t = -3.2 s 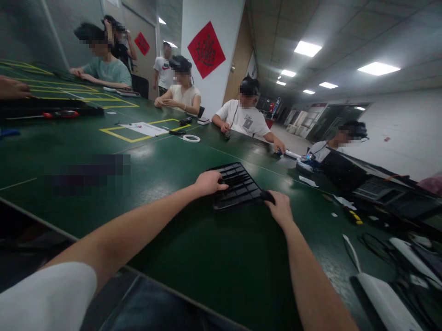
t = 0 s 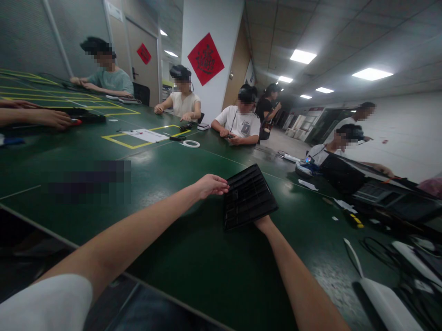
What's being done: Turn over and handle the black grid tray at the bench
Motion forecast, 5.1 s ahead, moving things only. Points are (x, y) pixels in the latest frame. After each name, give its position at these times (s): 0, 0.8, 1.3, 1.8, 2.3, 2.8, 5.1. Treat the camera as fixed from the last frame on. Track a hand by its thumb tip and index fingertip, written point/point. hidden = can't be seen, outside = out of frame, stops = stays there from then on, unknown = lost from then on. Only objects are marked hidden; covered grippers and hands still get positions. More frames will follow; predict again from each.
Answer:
black grid tray: (249, 197) (250, 196) (249, 196) (249, 196) (249, 197) (238, 185) (247, 198)
left hand: (227, 187)/(227, 185) (234, 192)/(232, 194) (234, 196)/(235, 199) (236, 193)/(232, 197) (235, 190)/(234, 190) (228, 187)/(222, 186) (230, 180)/(228, 188)

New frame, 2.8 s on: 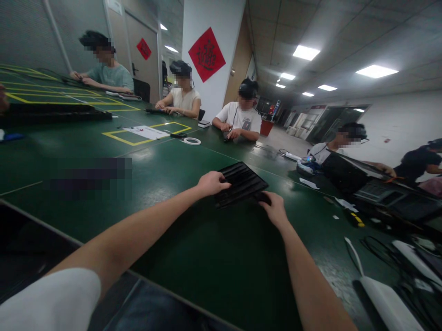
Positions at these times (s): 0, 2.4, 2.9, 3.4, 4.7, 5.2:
black grid tray: (239, 183) (248, 196) (249, 197) (249, 197) (249, 196) (215, 173)
left hand: (229, 185)/(223, 184) (231, 178)/(229, 186) (237, 191)/(235, 192) (236, 193)/(234, 194) (242, 201)/(238, 192) (210, 175)/(201, 176)

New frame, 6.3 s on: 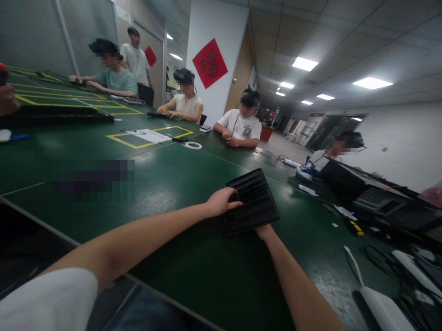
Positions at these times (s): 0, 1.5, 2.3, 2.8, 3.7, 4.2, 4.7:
black grid tray: (249, 200) (245, 200) (245, 200) (246, 200) (206, 178) (244, 192) (246, 192)
left hand: (241, 203)/(237, 194) (236, 197)/(234, 197) (233, 196)/(232, 198) (236, 196)/(234, 193) (204, 180)/(195, 178) (235, 193)/(229, 190) (239, 194)/(236, 191)
right hand: (246, 206)/(245, 195) (243, 203)/(234, 197) (243, 207)/(239, 197) (243, 206)/(239, 196) (282, 211)/(289, 207) (244, 207)/(244, 199) (243, 207)/(242, 199)

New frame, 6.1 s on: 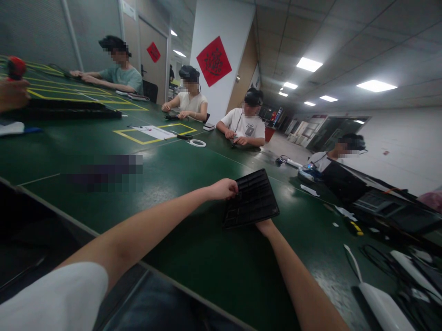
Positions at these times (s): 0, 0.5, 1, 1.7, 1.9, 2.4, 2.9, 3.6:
black grid tray: (251, 198) (251, 198) (250, 198) (251, 199) (251, 199) (252, 199) (204, 176) (254, 192)
left hand: (233, 195)/(238, 195) (235, 197)/(237, 201) (236, 197)/(236, 202) (238, 195)/(234, 198) (235, 189)/(237, 193) (243, 205)/(241, 196) (208, 176)/(199, 173) (243, 194)/(236, 191)

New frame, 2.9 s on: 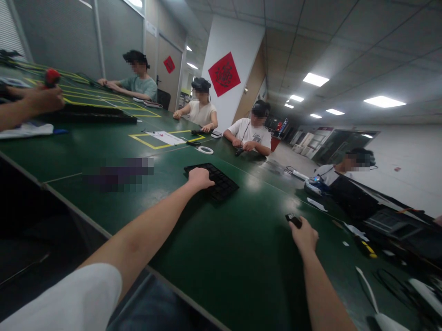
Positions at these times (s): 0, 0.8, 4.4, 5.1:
black grid tray: (213, 182) (262, 201) (262, 211) (262, 211)
left hand: (216, 182)/(207, 179) (251, 203)/(244, 200) (247, 204)/(241, 208) (251, 215)/(246, 207)
right hand: (291, 220)/(299, 216) (255, 216)/(256, 209) unknown

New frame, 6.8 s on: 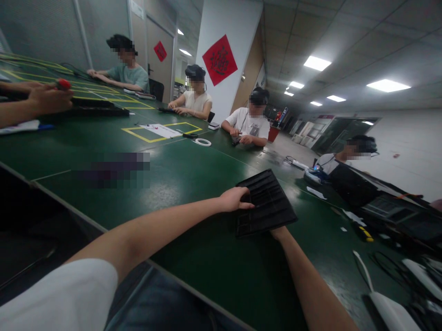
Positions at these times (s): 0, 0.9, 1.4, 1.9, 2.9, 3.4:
left hand: (254, 207)/(250, 196) (247, 192)/(243, 192) (248, 195)/(246, 195) (248, 196)/(243, 199) (248, 199)/(244, 200) (253, 196)/(245, 197)
right hand: (259, 212)/(258, 198) (254, 210)/(251, 197) (253, 210)/(250, 197) (255, 211)/(252, 199) (253, 207)/(249, 195) (255, 210)/(251, 199)

